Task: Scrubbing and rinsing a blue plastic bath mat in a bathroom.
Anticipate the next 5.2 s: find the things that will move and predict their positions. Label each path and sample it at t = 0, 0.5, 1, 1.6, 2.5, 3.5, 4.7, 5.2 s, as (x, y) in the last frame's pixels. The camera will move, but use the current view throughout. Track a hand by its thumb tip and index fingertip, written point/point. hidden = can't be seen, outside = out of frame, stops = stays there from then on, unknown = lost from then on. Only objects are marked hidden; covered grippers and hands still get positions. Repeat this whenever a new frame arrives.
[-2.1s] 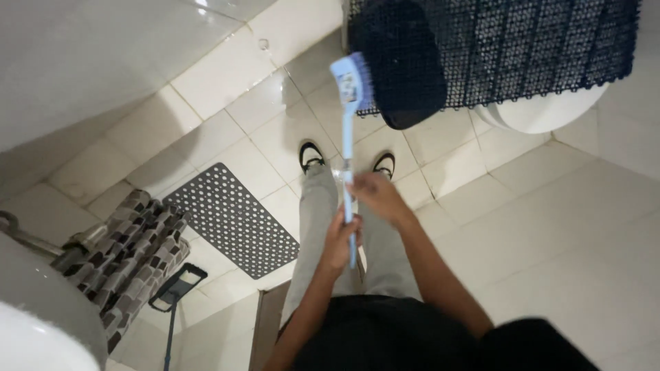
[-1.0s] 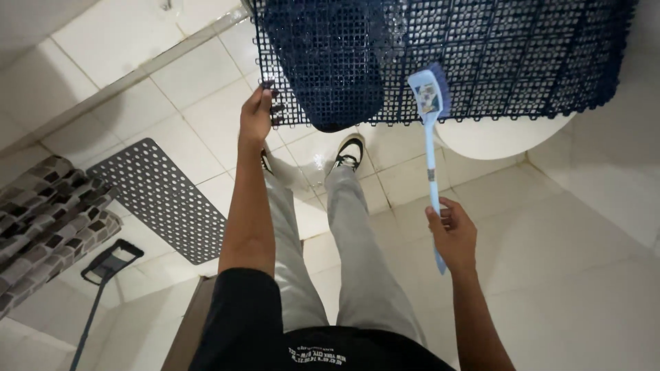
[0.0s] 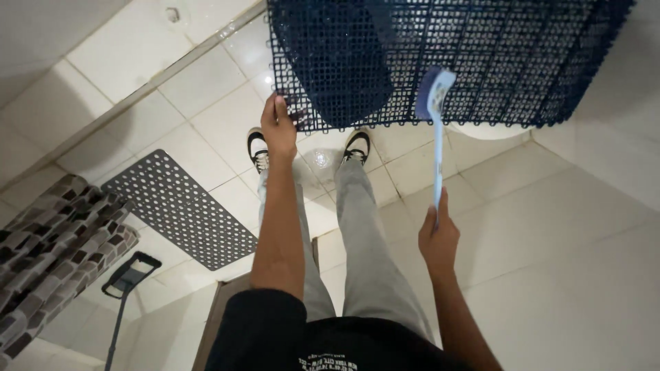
light blue long-handled scrub brush: (438, 144) (413, 156) (356, 159) (333, 143) (331, 148) (344, 147) (348, 143) (339, 98)
dark blue plastic lattice bath mat: (438, 57) (407, 44) (415, 56) (424, 59) (411, 71) (414, 68) (420, 66) (427, 35)
left hand: (279, 98)/(282, 90) (284, 130)/(284, 120) (290, 135)/(287, 125) (301, 130)/(296, 121) (292, 112)/(293, 100) (298, 120)/(305, 109) (283, 93)/(283, 85) (295, 94)/(285, 80)
right hand: (430, 206)/(445, 185) (417, 218)/(428, 195) (382, 223)/(384, 195) (358, 202)/(360, 174) (358, 217)/(360, 187) (370, 213)/(373, 184) (376, 213)/(380, 182) (369, 181)/(372, 148)

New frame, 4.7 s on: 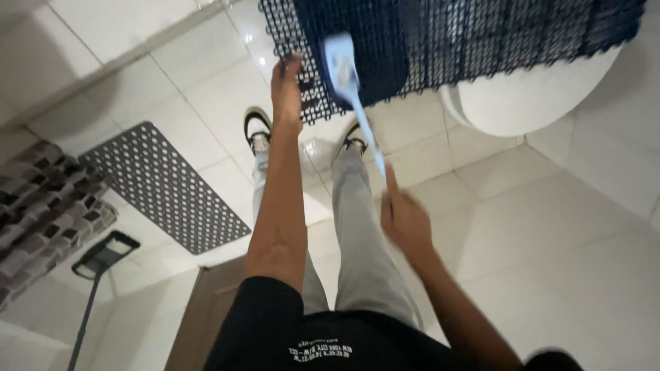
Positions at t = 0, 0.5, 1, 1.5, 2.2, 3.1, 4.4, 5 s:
light blue long-handled scrub brush: (362, 118) (357, 67) (362, 17) (431, 44) (404, 21) (465, 96) (368, 69) (352, 74)
dark blue plastic lattice bath mat: (449, 36) (458, 4) (467, 9) (449, 13) (452, 15) (437, 29) (424, 25) (439, 31)
left hand: (295, 62)/(294, 55) (307, 64)/(297, 49) (313, 71)/(307, 58) (311, 77)/(307, 65) (314, 75)/(308, 62) (308, 79)/(303, 67) (302, 66)/(295, 54) (311, 77)/(308, 66)
right hand: (387, 196)/(394, 162) (382, 161)/(389, 124) (385, 111)/(389, 65) (441, 135)/(450, 100) (420, 105)/(423, 70) (469, 170)/(473, 146) (389, 148)/(394, 118) (377, 158)/(384, 126)

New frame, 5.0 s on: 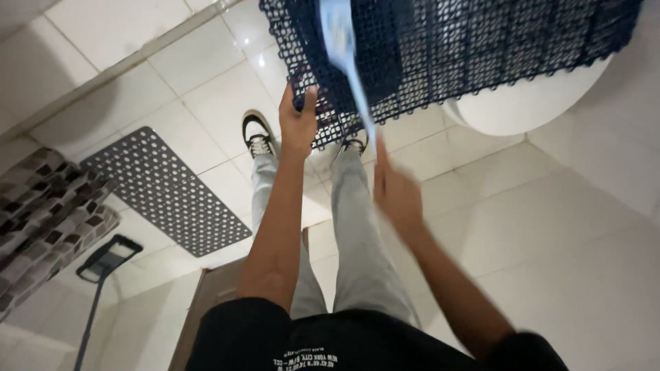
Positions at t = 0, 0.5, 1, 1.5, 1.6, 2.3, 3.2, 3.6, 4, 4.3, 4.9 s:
light blue long-handled scrub brush: (356, 85) (386, 45) (416, 35) (409, 83) (402, 52) (398, 68) (402, 138) (400, 47) (391, 79) (386, 118) (420, 143)
dark blue plastic lattice bath mat: (443, 43) (452, 38) (447, 30) (442, 28) (446, 27) (459, 18) (453, 32) (457, 36) (451, 35) (454, 34) (452, 28)
left hand: (314, 87)/(312, 76) (321, 83)/(320, 71) (321, 84)/(319, 73) (322, 90)/(318, 80) (321, 90)/(318, 78) (318, 91)/(316, 82) (316, 85)/(314, 75) (323, 92)/(322, 83) (324, 96)/(322, 86) (321, 88)/(321, 80) (318, 81)/(316, 73)
right hand: (380, 168)/(387, 137) (401, 132)/(406, 99) (435, 116)/(437, 79) (425, 155)/(432, 126) (417, 132)/(423, 100) (422, 154)/(433, 120) (422, 203)/(429, 175) (416, 128)/(424, 96) (416, 156)/(421, 127) (409, 188)/(415, 157) (442, 211)/(446, 184)

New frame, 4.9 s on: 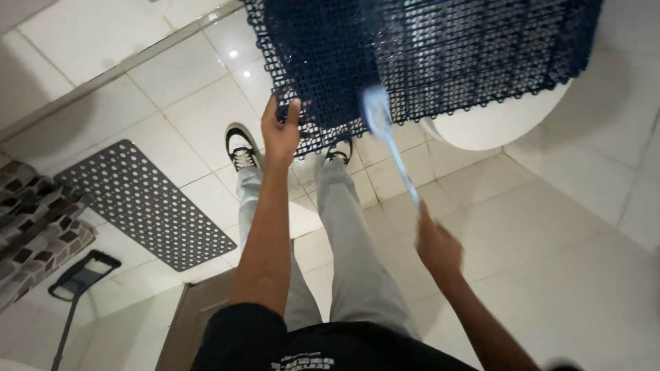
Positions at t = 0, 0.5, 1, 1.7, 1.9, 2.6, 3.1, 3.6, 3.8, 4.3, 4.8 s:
light blue long-handled scrub brush: (398, 160) (412, 54) (439, 149) (446, 140) (451, 54) (429, 62) (423, 83) (440, 156) (449, 95) (426, 141) (448, 99)
dark blue plastic lattice bath mat: (423, 54) (423, 59) (415, 58) (412, 60) (408, 57) (408, 60) (406, 62) (408, 67) (402, 69) (409, 82) (403, 76)
left hand: (297, 101)/(294, 93) (298, 107)/(295, 98) (295, 115)/(295, 108) (291, 111)/(291, 105) (291, 115)/(291, 109) (291, 116)/(289, 111) (295, 115)/(293, 111) (281, 110)/(279, 104) (286, 119)/(282, 112) (297, 114)/(278, 101) (285, 103)/(270, 84)
right hand: (420, 225)/(424, 199) (423, 121)/(431, 94) (450, 208)/(457, 188) (447, 207)/(459, 186) (451, 126)/(465, 100) (436, 138)/(446, 111) (433, 154)/(443, 130) (445, 216)/(455, 196) (454, 168)/(466, 147) (428, 211)/(439, 191) (455, 172)/(467, 151)

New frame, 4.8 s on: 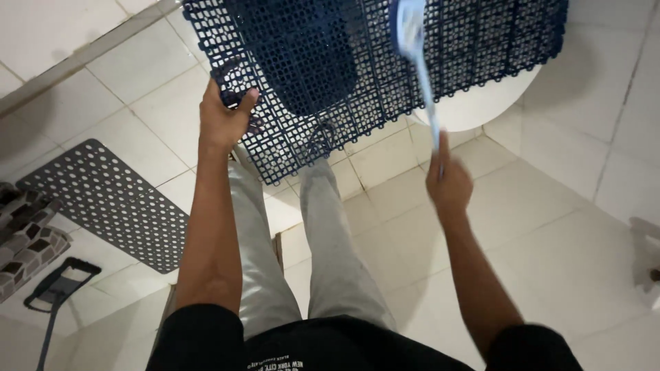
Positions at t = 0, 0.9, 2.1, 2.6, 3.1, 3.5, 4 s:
light blue long-handled scrub brush: (424, 80) (417, 38) (432, 100) (432, 153) (433, 146) stops
left hand: (254, 90)/(236, 70) (263, 100)/(256, 93) (247, 97)/(239, 95) (242, 88)/(234, 79) (237, 106)/(228, 96) (252, 77)/(205, 58) (405, 60)/outside
right hand: (434, 155)/(445, 133) (418, 115)/(431, 88) (436, 173)/(446, 151) (429, 215)/(440, 196) (432, 210)/(444, 189) (429, 209)/(442, 188) (435, 209)/(447, 188)

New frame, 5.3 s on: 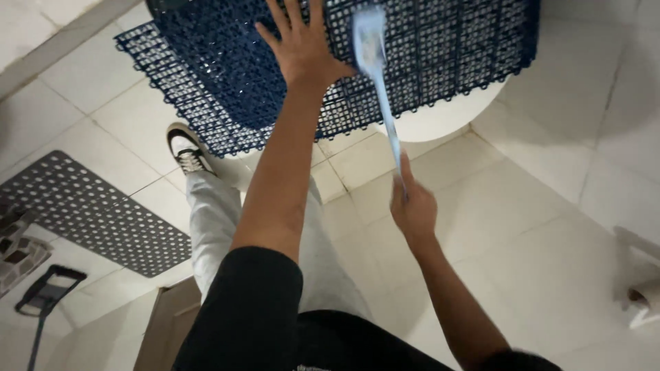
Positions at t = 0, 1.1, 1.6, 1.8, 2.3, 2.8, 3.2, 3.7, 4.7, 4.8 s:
light blue long-handled scrub brush: (384, 101) (414, 157) (414, 90) (410, 170) (406, 173) (407, 171) (420, 76) (400, 75) (446, 145) (472, 115)
dark blue plastic lattice bath mat: (335, 62) (333, 61) (322, 66) (335, 67) (334, 64) (334, 63) (333, 66) (333, 67) stops
right hand: (396, 180)/(404, 154) (420, 215)/(431, 191) (418, 167)/(433, 141) (410, 235)/(424, 210) (400, 242)/(408, 224) (404, 240)/(398, 234) (413, 152)/(405, 161) (387, 159)/(379, 170) (429, 217)/(416, 227) (448, 189)/(434, 200)

